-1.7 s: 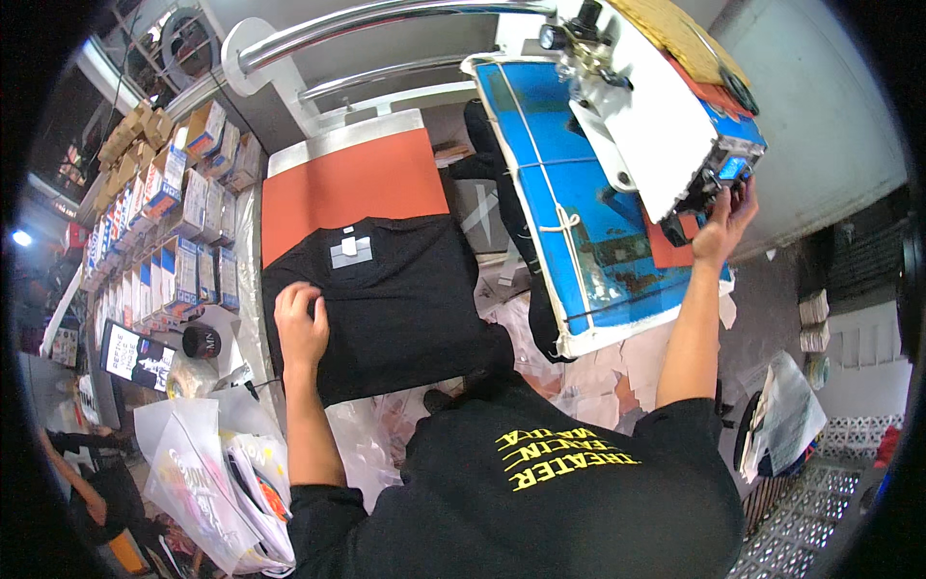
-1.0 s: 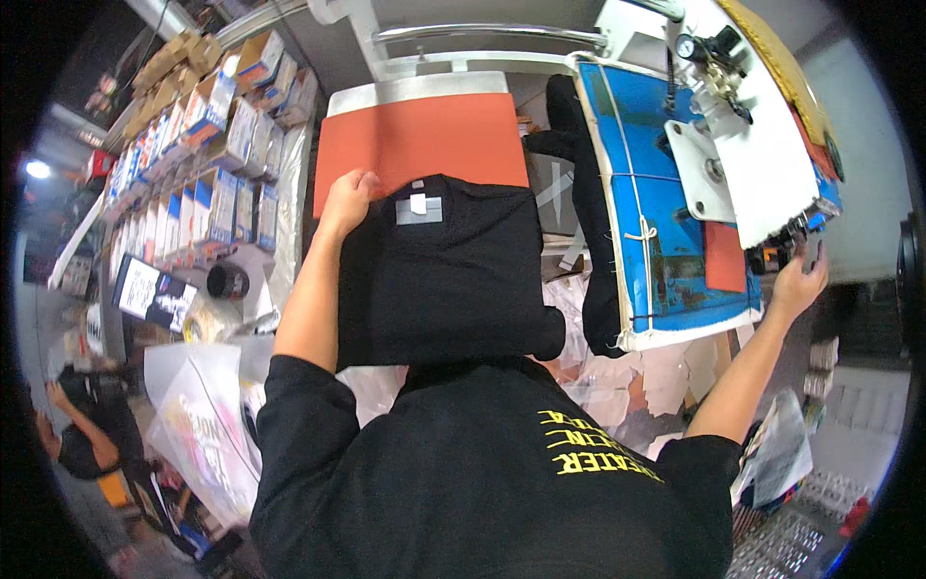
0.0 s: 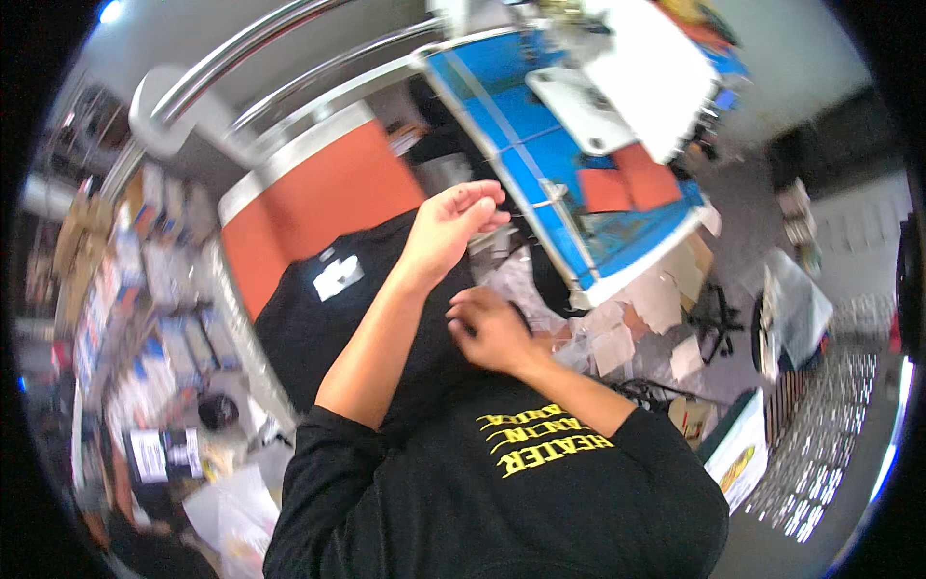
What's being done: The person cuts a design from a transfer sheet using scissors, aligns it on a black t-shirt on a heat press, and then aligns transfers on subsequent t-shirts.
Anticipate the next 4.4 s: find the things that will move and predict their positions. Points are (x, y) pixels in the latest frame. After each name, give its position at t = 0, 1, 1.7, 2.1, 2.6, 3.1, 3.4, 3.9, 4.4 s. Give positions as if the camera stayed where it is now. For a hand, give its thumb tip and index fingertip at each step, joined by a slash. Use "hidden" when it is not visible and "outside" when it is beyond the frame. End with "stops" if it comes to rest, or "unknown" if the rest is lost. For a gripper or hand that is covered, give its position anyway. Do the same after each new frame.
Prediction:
black t-shirt: (369, 326) (375, 331) (364, 352) (322, 297) (340, 252) (328, 248) (339, 258) (361, 275) (355, 292)
left hand: (488, 202)/(496, 189) (279, 301)/(268, 304) (234, 363)/(233, 359) (182, 282)/(181, 285) (209, 210)/(202, 222) (281, 187)/(279, 178) (288, 179)/(288, 174) (302, 395)/(316, 388) (299, 422)/(303, 415)
right hand: (458, 325)/(459, 318) (398, 205)/(421, 197) (482, 214)/(479, 209) (439, 100)/(453, 98) (399, 79)/(403, 83) (317, 173)/(314, 153) (303, 173)/(309, 158) (511, 270)/(505, 278) (546, 269)/(538, 269)

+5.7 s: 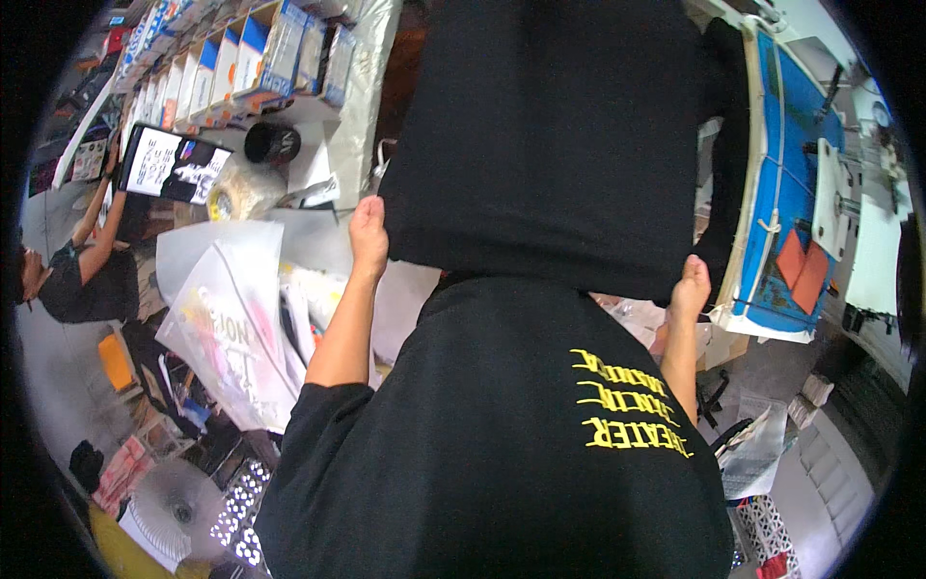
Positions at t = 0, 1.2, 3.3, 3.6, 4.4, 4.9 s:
black t-shirt: (550, 145) (554, 101) (564, 104) stops
translucent GOLD RANK transfer sheet: (224, 333) (224, 333) (230, 341) (197, 305) (439, 101) (485, 106)
black-handled scissors: hidden hidden hidden hidden (616, 284) (651, 266)
left hand: (376, 199)/(386, 201) (392, 16)/(406, 17) (214, 345)/(194, 343) (275, 336)/(245, 287) (354, 100)/(356, 89) (365, 94)/(360, 87)
right hand: (692, 256)/(682, 258) (707, 86)/(697, 95) unknown

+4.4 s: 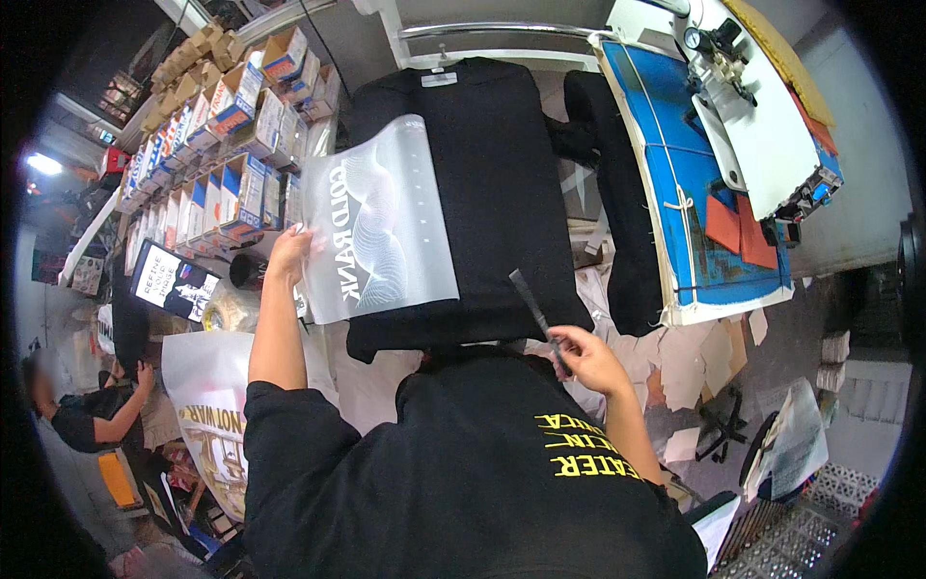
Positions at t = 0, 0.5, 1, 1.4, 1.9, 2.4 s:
translucent GOLD RANK transfer sheet: (376, 224) (409, 220) (412, 216) (429, 209) (427, 203) (423, 215)
black-handled scissors: (546, 329) (576, 304) (531, 333) (501, 313) (501, 309) (501, 286)
left hand: (310, 232)/(311, 223) (317, 225)/(313, 221) (448, 266)/(416, 229) (470, 282)/(471, 244) (474, 272)/(481, 262) (474, 282)/(482, 271)
right hand: (555, 352)/(546, 330) (567, 326)/(573, 309) (534, 352)/(528, 335) (495, 330)/(497, 316) (494, 323)/(495, 316) (496, 297)/(493, 291)

